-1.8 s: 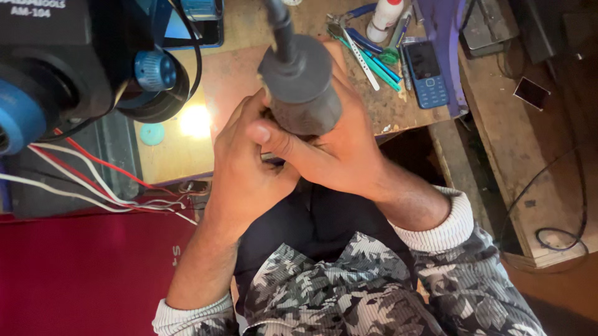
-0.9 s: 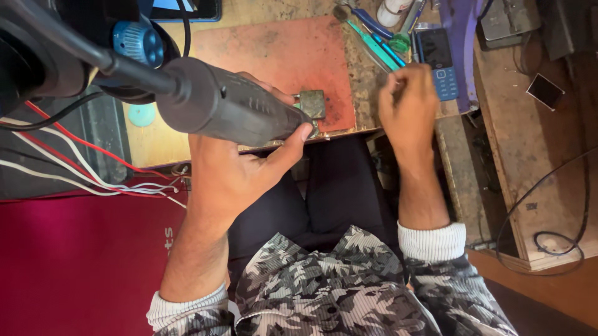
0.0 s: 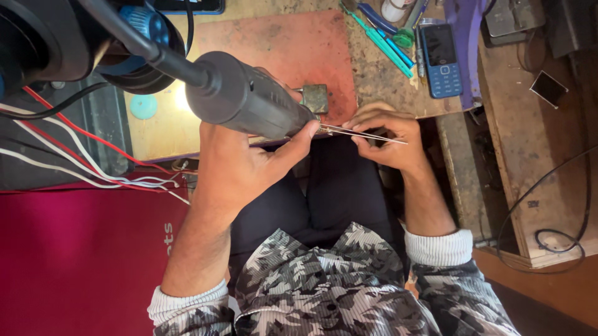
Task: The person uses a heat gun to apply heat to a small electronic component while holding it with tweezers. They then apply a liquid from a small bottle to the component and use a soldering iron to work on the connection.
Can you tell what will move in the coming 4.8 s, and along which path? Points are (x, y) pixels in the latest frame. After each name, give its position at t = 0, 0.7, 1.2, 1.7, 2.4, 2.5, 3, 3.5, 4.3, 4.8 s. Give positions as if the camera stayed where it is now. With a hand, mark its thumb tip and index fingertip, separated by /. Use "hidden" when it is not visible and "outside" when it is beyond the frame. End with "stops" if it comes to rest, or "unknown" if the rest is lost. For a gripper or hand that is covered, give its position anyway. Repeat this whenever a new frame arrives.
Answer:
dark gray heat gun: (249, 98) (250, 99) (296, 104) (307, 108) (305, 107) (303, 106) (300, 106) (298, 125) (294, 116) (295, 114)
left hand: (314, 127)/(290, 99) (313, 129)/(290, 104) (326, 133)/(307, 100) (328, 133)/(303, 96) (322, 130)/(297, 92) (325, 131)/(302, 97) (329, 131)/(305, 106) (323, 143)/(307, 112) (324, 133)/(303, 101) (326, 131)/(306, 107)

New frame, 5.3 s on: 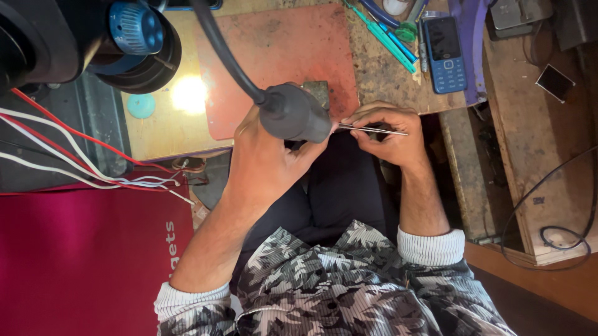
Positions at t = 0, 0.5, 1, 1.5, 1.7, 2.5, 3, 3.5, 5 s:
dark gray heat gun: (295, 114) (296, 110) (300, 112) (289, 116) (297, 121) (260, 171) (272, 168) stops
left hand: (327, 129)/(307, 107) (328, 129)/(304, 106) (328, 133)/(309, 107) (321, 130)/(302, 106) (325, 137)/(304, 101) (306, 155)/(264, 134) (315, 157)/(280, 133) (315, 157)/(280, 135) (315, 153)/(281, 129)

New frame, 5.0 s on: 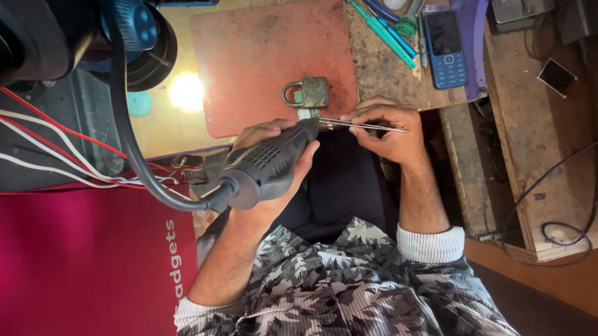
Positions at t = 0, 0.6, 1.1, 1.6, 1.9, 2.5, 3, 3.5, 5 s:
dark gray heat gun: (271, 163) (257, 161) (260, 159) (272, 155) (273, 152) (273, 137) (271, 117) (275, 96) (285, 92)
left hand: (313, 149)/(277, 127) (307, 142)/(269, 123) (310, 143)/(271, 119) (316, 142)/(283, 116) (315, 141)/(281, 117) (321, 133)/(285, 110) (320, 126)/(286, 102) (322, 117)/(293, 99) (321, 116)/(285, 91)

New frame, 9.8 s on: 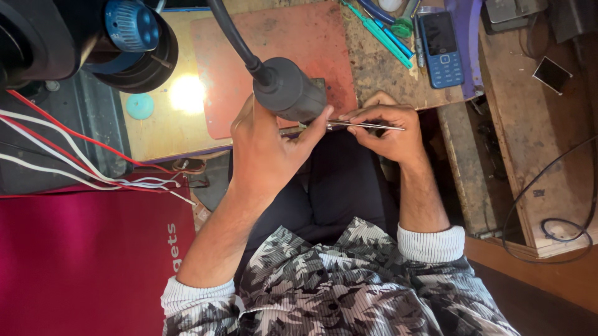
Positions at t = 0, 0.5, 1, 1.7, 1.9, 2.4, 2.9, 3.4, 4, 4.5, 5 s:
dark gray heat gun: (289, 91) (288, 91) (288, 90) (290, 98) (295, 110) (281, 143) (273, 146) (279, 148) (278, 147) (272, 145) (272, 145)
left hand: (326, 112)/(293, 91) (326, 112)/(293, 91) (325, 113)/(293, 92) (321, 120)/(289, 96) (323, 126)/(296, 103) (324, 133)/(292, 109) (314, 135)/(285, 115) (321, 139)/(288, 115) (321, 138)/(289, 115) (314, 134)/(283, 114) (314, 135)/(285, 114)

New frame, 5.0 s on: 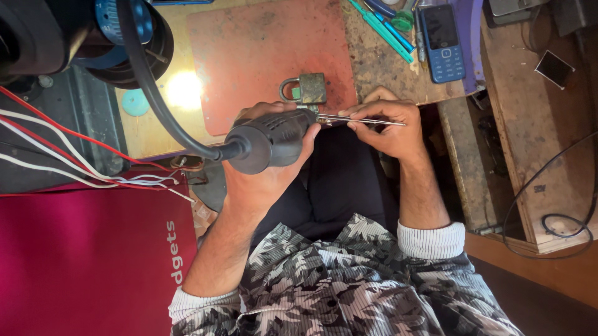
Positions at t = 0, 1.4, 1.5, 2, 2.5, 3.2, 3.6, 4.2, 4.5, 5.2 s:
dark gray heat gun: (271, 140) (269, 139) (269, 140) (269, 140) (277, 141) (273, 166) (272, 164) (279, 167) (278, 172) (284, 171)
left hand: (315, 129)/(284, 108) (314, 127)/(282, 107) (313, 129)/(282, 109) (313, 128)/(281, 107) (320, 131)/(288, 107) (314, 148)/(280, 131) (312, 142)/(276, 127) (321, 147)/(283, 129) (318, 150)/(283, 135) (322, 149)/(287, 133)

